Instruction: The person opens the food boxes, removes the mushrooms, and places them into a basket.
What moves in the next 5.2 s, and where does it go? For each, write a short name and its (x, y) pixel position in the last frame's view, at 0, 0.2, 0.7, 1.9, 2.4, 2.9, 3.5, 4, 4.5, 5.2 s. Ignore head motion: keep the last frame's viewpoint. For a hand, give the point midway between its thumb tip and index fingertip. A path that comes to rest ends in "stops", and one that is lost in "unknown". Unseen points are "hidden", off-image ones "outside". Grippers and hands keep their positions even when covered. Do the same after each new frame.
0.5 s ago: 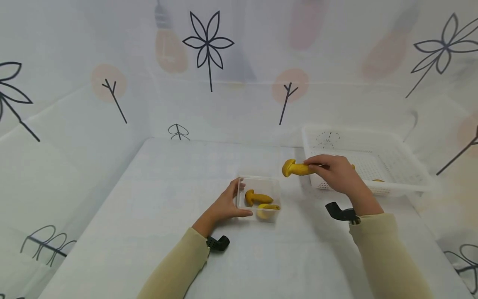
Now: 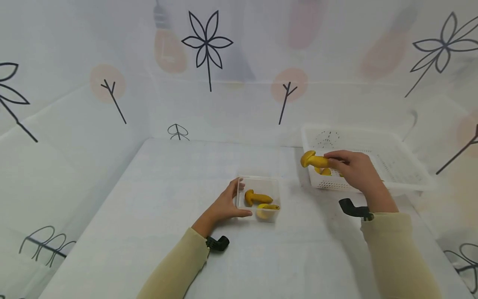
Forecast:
yellow mushroom: (314, 160) (320, 159) (334, 160) (348, 171) stops
right hand: (334, 159) (340, 158) (353, 157) (366, 160) (360, 157) (340, 160) (318, 167) (297, 175) (284, 181) (280, 199)

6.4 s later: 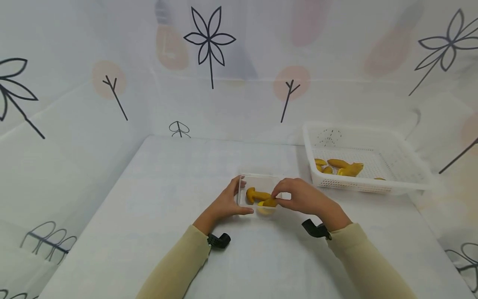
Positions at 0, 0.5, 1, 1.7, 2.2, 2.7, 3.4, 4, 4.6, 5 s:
yellow mushroom: (268, 204) (267, 203) (267, 199) (276, 187) (285, 179) (297, 171) (321, 163) (339, 161) (352, 163) (360, 165)
right hand: (280, 202) (276, 203) (276, 196) (290, 181) (303, 173) (317, 165) (342, 158) (362, 155) (376, 157) (384, 159)

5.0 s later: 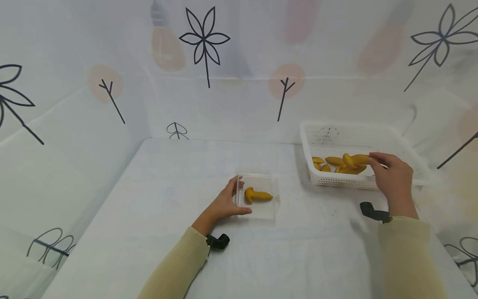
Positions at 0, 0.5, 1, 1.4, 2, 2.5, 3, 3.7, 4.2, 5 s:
yellow mushroom: (356, 160) (361, 161) (369, 166) (354, 164) stops
right hand: (381, 155) (386, 155) (391, 156) (391, 154) (363, 151) (334, 156) (315, 162) (294, 170) (283, 176) (267, 185)

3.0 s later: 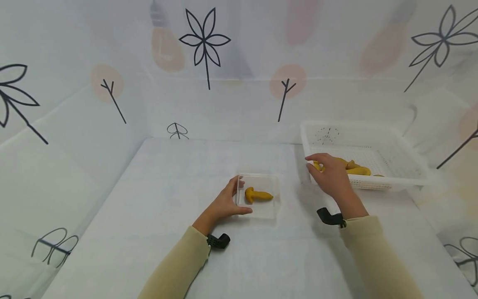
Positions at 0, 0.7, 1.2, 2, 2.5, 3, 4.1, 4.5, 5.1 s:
right hand: (315, 162) (295, 171) (283, 177) (268, 186) (260, 191) (256, 195) (252, 192) (254, 192) (258, 189)

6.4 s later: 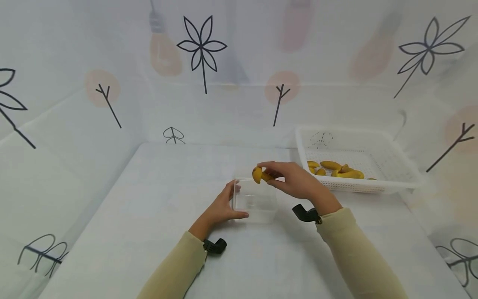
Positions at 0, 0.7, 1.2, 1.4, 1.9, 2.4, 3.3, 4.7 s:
yellow mushroom: (262, 175) (277, 164) (292, 155) (297, 152) (306, 147) (312, 146) (319, 150) (322, 162)
right hand: (269, 176) (284, 164) (300, 155) (305, 152) (314, 147) (321, 145) (329, 149) (334, 155)

